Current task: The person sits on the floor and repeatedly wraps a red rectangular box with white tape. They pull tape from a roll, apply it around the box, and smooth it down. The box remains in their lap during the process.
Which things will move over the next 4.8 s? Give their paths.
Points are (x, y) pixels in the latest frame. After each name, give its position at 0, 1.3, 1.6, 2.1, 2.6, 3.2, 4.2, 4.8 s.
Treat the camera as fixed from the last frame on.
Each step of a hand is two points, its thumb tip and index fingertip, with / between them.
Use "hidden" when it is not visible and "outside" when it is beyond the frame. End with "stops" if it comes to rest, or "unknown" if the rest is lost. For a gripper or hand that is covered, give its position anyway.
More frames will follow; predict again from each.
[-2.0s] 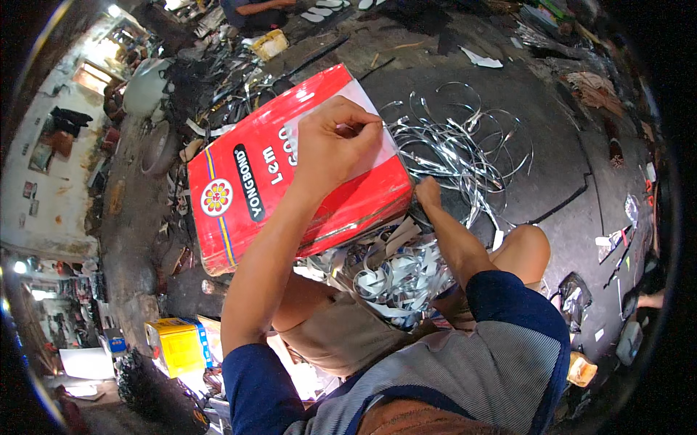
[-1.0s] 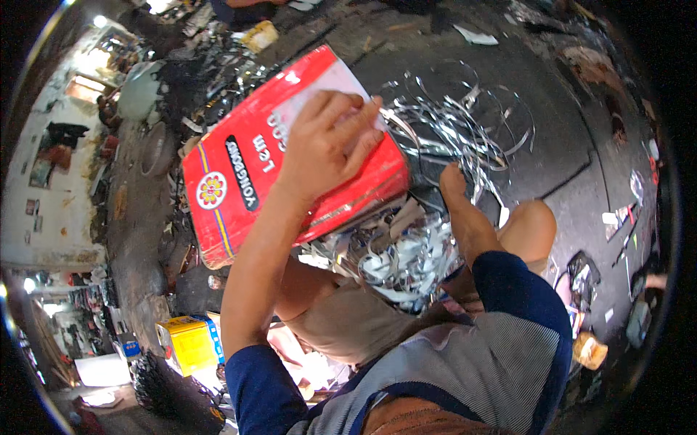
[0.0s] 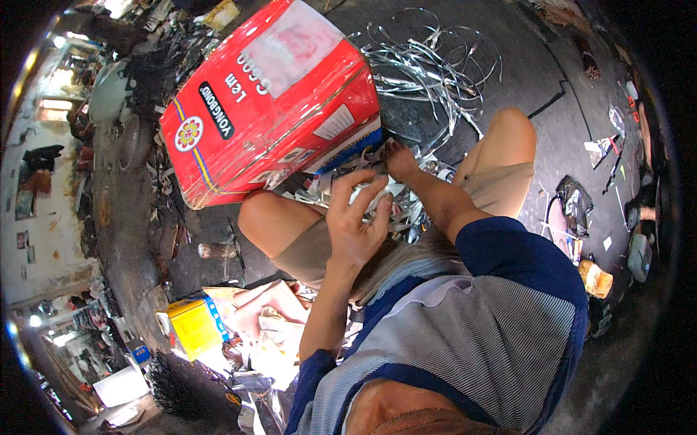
white and silver tape strip: hidden (312, 144) (225, 121) (219, 128) (220, 127) (218, 129) (231, 119) (232, 115)
left hand: (384, 197)/(383, 181) (271, 207)/(269, 207) (164, 204)/(163, 207) (304, 53)/(295, 38) (313, 53)/(310, 48) (315, 51)/(307, 50) (324, 30)/(320, 32) (325, 26)/(322, 28)
right hand: (388, 163)/(383, 153) (405, 61)/(407, 58) (319, 31)/(320, 31) (319, 39)/(316, 26) (326, 42)/(324, 36) (324, 39)/(322, 31) (330, 13)/(342, 30) outside/(330, 6)

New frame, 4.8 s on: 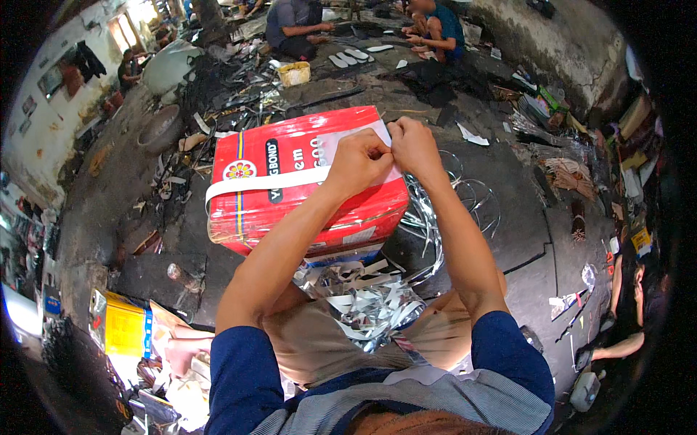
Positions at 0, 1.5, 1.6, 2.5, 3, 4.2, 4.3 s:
white and silver tape strip: (279, 181) (388, 214) (393, 214) hidden hidden hidden hidden
left hand: (389, 154)/(386, 154) (383, 165)/(387, 160) (384, 166)/(391, 159) (401, 176)/(406, 151) (418, 292)/(426, 258) (289, 159)/(277, 132) (323, 159)/(315, 131)
right hand: (388, 123)/(396, 135) (395, 246)/(401, 243) (401, 244)/(407, 243) (401, 251)/(405, 249) (363, 296)/(360, 289) (367, 163)/(369, 155) (367, 161)/(368, 152)

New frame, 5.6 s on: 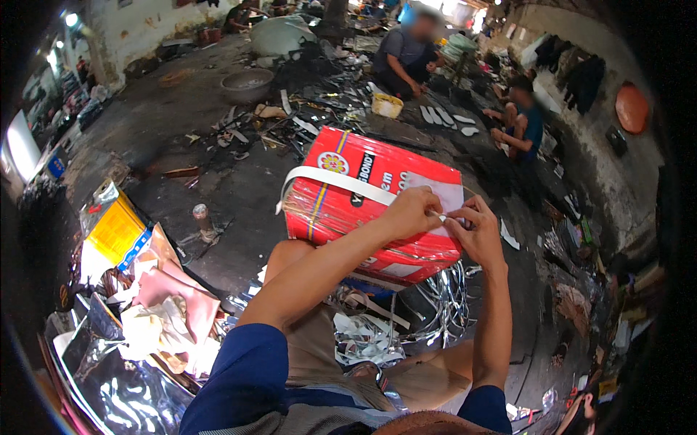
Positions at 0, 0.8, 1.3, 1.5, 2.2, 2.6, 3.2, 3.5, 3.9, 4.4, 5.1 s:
white and silver tape strip: (346, 183) (354, 187) (351, 185) (356, 189) (365, 192) (359, 202) (412, 260) (417, 262) (426, 263) (385, 287) hidden
left hand: (440, 221)/(438, 213) (435, 217)/(433, 213) (437, 212)/(436, 208) (447, 212)/(444, 209) (455, 215)/(454, 213) (451, 216)/(452, 215) (448, 216)/(453, 214) (447, 220)/(459, 217) (445, 223)/(462, 218) (450, 232)/(465, 216) (418, 338)/(447, 289)
right hand: (450, 224)/(455, 217) (449, 219)/(452, 216) (452, 209)/(458, 213) (456, 206)/(452, 222) (472, 189)/(469, 205) (432, 238)/(427, 245) (402, 292)/(404, 295) (408, 296)/(410, 297) (424, 303)/(423, 304) (400, 305)/(401, 308) (378, 333)/(380, 322)

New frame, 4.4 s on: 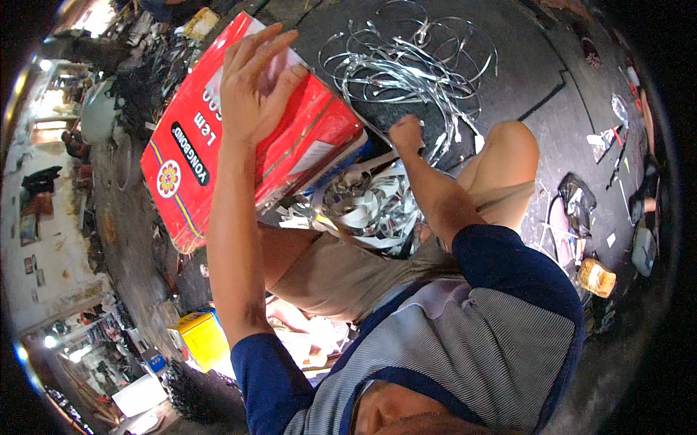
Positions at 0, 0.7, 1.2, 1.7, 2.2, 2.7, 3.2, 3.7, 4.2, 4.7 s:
white and silver tape strip: hidden hidden (226, 163) (197, 167) (201, 162) (201, 161) (206, 154) (208, 154) (211, 146) (235, 139)
left hand: (305, 66)/(295, 33) (401, 214)/(368, 134) (183, 248)/(184, 249) (255, 85)/(235, 64) (282, 72)/(275, 68) (275, 71)/(271, 68) (276, 67)/(274, 64) (289, 51)/(287, 52) (293, 45)/(293, 47) (290, 51)/(288, 49)
right hand: (401, 128)/(405, 128) (378, 217)/(370, 204) (315, 67)/(319, 57) (279, 64)/(276, 49) (293, 61)/(287, 54) (291, 57)/(289, 47) (287, 38)/(303, 34) (301, 27)/(319, 47) outside/(324, 17) (323, 49)/(330, 55)

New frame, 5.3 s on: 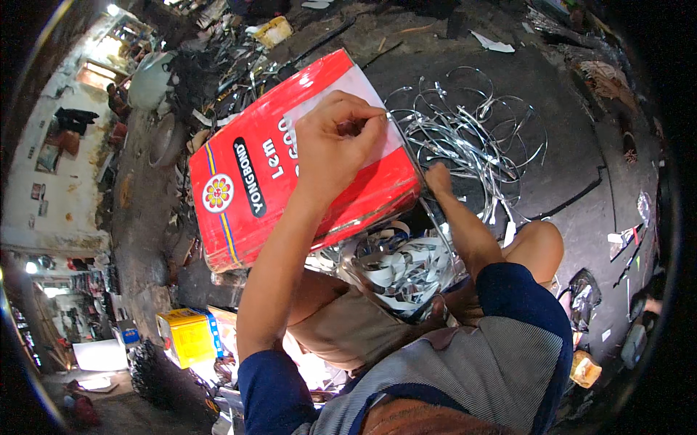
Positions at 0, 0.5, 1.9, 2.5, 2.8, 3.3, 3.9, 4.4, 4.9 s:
white and silver tape strip: hidden hidden hidden (435, 297) (419, 305) (361, 274) (238, 184) (253, 185) (253, 187)
left hand: (376, 120)/(378, 116) (377, 128)/(385, 116) (397, 155)/(402, 110) (411, 294)/(411, 290) (414, 294)/(410, 292) (306, 312)/(298, 298) (282, 155)/(261, 115) (360, 131)/(352, 121) (365, 134)/(357, 125)
right hand: (427, 169)/(431, 172) (447, 173)/(452, 171) (396, 274)/(404, 265) (473, 303)/(464, 278) (417, 320)/(410, 294) (470, 237)/(468, 218) (345, 129)/(341, 105) (376, 129)/(370, 112) (382, 132)/(377, 120)

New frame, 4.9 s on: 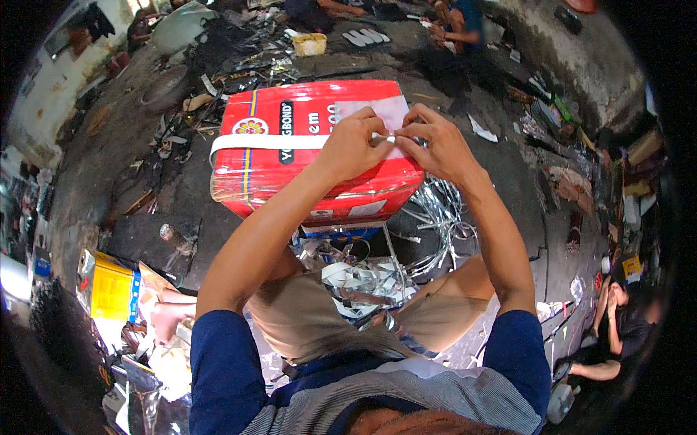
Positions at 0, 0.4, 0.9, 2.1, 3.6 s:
white and silver tape strip: (281, 142) (278, 139) (279, 140) (291, 143) (401, 185)
left hand: (390, 142)/(386, 135) (392, 138)/(387, 134) (388, 132)/(383, 131) (408, 136)/(407, 133) (400, 146)/(415, 138)
right hand: (405, 145)/(404, 137) (407, 136)/(408, 129) (402, 127)/(414, 120) (409, 105)/(413, 120) (411, 226)/(416, 225)

